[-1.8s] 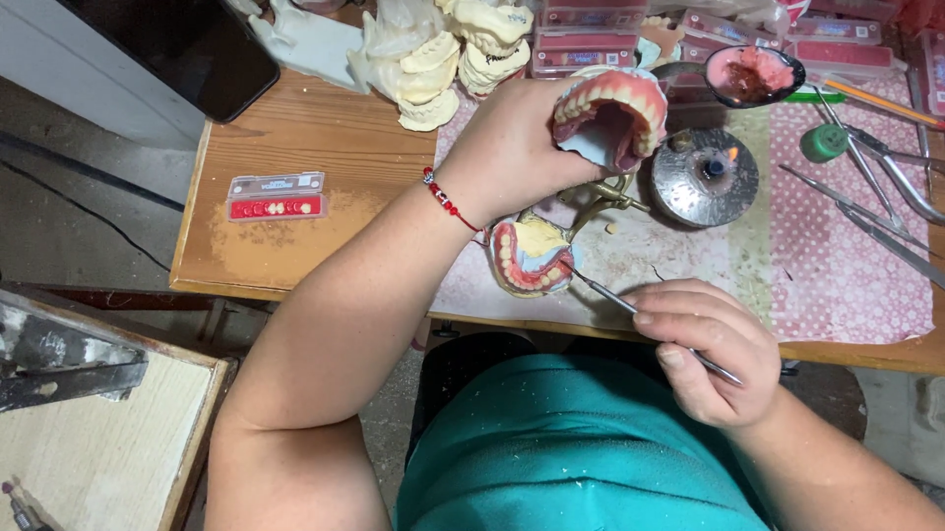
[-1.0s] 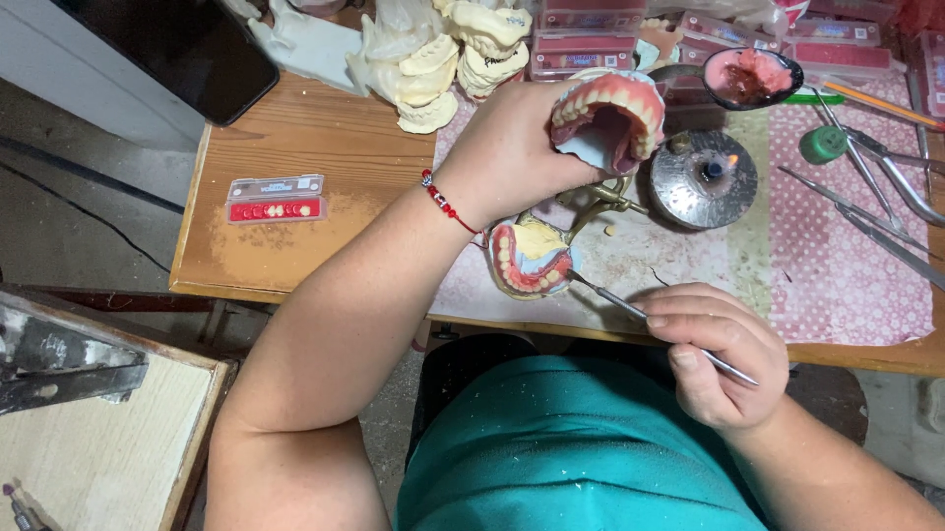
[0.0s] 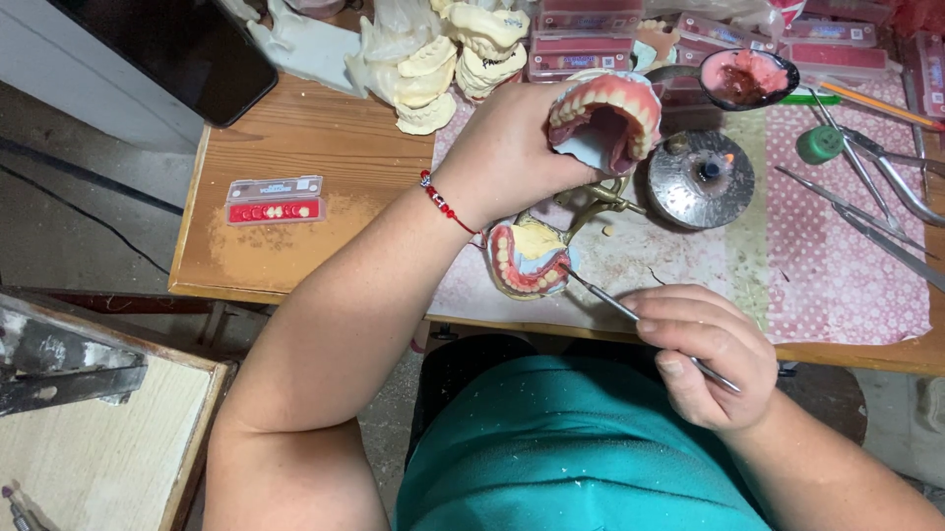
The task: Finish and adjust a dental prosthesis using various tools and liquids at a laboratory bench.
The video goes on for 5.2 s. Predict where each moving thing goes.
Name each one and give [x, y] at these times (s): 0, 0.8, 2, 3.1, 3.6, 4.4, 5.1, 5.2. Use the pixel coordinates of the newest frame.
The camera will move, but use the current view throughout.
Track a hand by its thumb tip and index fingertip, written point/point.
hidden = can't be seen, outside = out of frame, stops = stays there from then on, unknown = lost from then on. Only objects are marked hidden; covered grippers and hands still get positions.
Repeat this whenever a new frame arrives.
slim metal wax spatula: [651, 327] [657, 328] [877, 169] [793, 210] hidden hidden hidden [768, 178]
left hand: [616, 161]/[625, 116] [606, 158]/[623, 119] [607, 165]/[616, 134] [598, 162]/[608, 130] [602, 163]/[618, 123] [600, 163]/[615, 130] [609, 161]/[624, 117] [605, 161]/[619, 123]
right hand: [669, 358]/[645, 334] [676, 356]/[650, 332] [901, 180]/[871, 160] [754, 237]/[778, 190] [729, 223]/[755, 174] [732, 213]/[759, 218] [720, 222]/[748, 214] [724, 228]/[757, 220]

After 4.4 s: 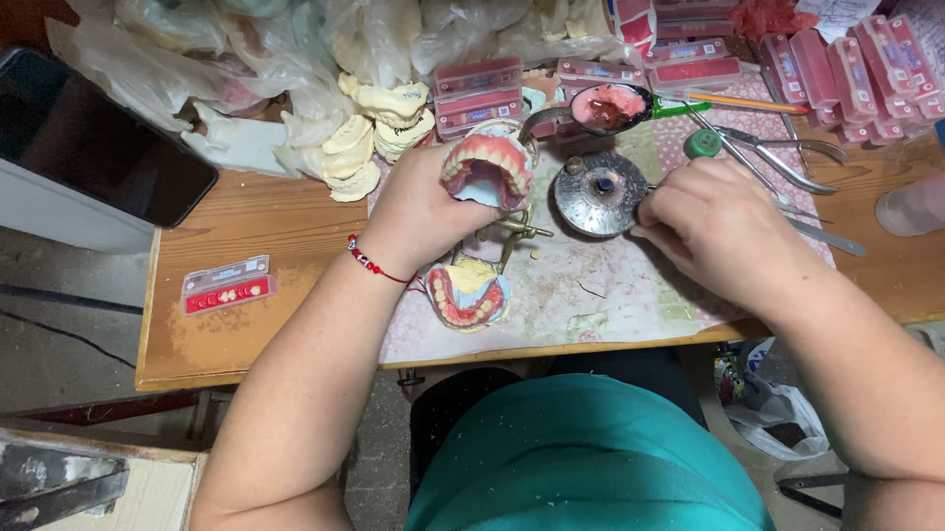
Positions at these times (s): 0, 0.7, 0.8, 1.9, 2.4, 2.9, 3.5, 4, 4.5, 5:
small artificial tooth: [534, 254] [534, 254] [534, 254] [534, 254] [534, 254] [534, 254] [534, 254] [534, 254] [525, 259] [513, 266]
right hand: [633, 221]/[655, 221] [625, 231]/[646, 220] [630, 236]/[655, 224] [618, 231]/[635, 220] [626, 231]/[637, 197] [658, 214]/[688, 202] [644, 82]/[614, 70] [638, 191]/[664, 178] [540, 273]/[529, 252] [562, 286]/[561, 286]

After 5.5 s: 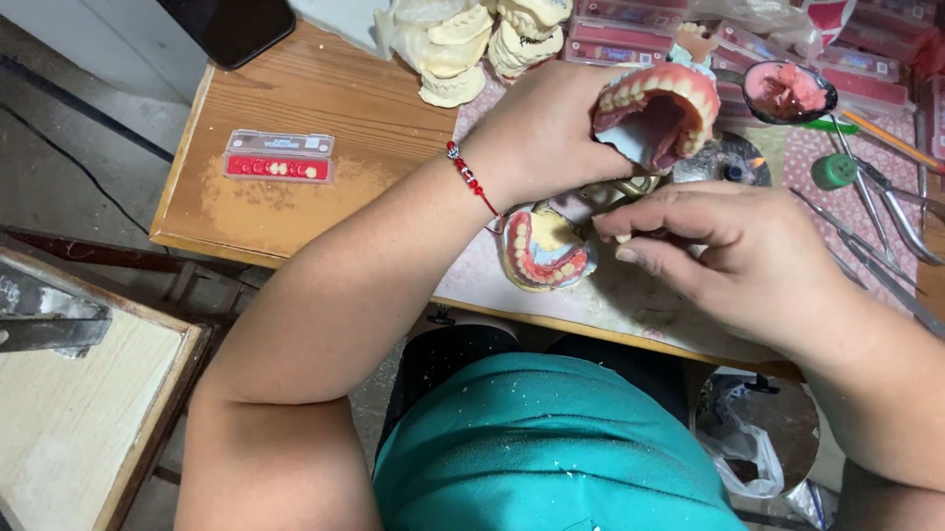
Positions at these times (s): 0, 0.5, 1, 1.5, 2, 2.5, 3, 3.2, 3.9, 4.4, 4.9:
small artificial tooth: [623, 237] hidden hidden hidden hidden [566, 266] [576, 260] stops
right hand: [620, 252]/[602, 225] [623, 250]/[610, 237] [618, 259]/[618, 247] [602, 260]/[590, 246] [574, 265]/[561, 253] [577, 272]/[553, 248] [592, 268]/[573, 253] [586, 268]/[572, 255] [578, 273]/[571, 260] [580, 270]/[570, 257] [584, 266]/[570, 256]

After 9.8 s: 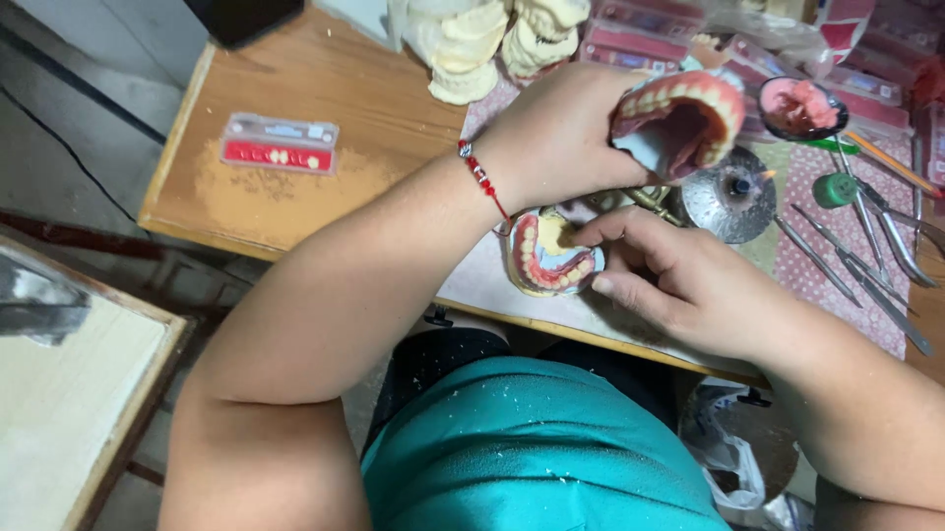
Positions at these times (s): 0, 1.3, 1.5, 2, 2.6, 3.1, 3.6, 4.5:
brass articulator with upper and lower denture models: [617, 189] [671, 275] [699, 304] [706, 314] [692, 315] [666, 303] [647, 265] [611, 266]
left hand: [657, 165]/[656, 132] [749, 240]/[776, 103] [775, 252]/[764, 152] [767, 250]/[766, 155] [748, 250]/[745, 168] [744, 261]/[757, 154] [723, 228]/[734, 132] [673, 235]/[680, 147]
right hand: [597, 281]/[579, 246] [858, 264]/[856, 212] [809, 243]/[784, 188] [801, 258]/[772, 185] [786, 259]/[743, 194] [864, 225]/[829, 192] [922, 93]/[914, 82] outside

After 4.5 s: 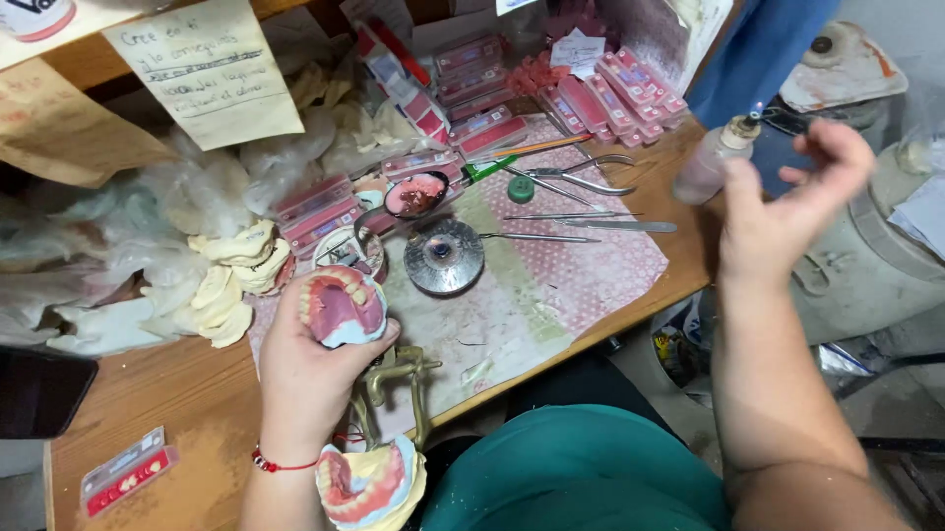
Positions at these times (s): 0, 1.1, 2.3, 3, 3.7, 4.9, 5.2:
brass articulator with upper and lower denture models: [369, 386] [390, 396] [384, 409] [389, 399] [392, 397] [400, 399] [403, 400]
translucent plastic bottle with nozzle: [713, 161] [494, 312] [697, 164] [725, 171] stops
flat metal scalpel: [620, 224] [620, 224] [620, 224] [620, 224] [590, 220] [379, 323] [380, 324]
left hand: [396, 332]/[349, 284] [421, 347]/[380, 287] [420, 354]/[378, 291] [424, 350]/[387, 295] stops
right hand: [732, 167]/[817, 129] [470, 369]/[467, 282] [664, 187]/[710, 142] [615, 229]/[616, 227] [628, 231]/[617, 211] [438, 341]/[494, 296] [440, 335]/[487, 294]

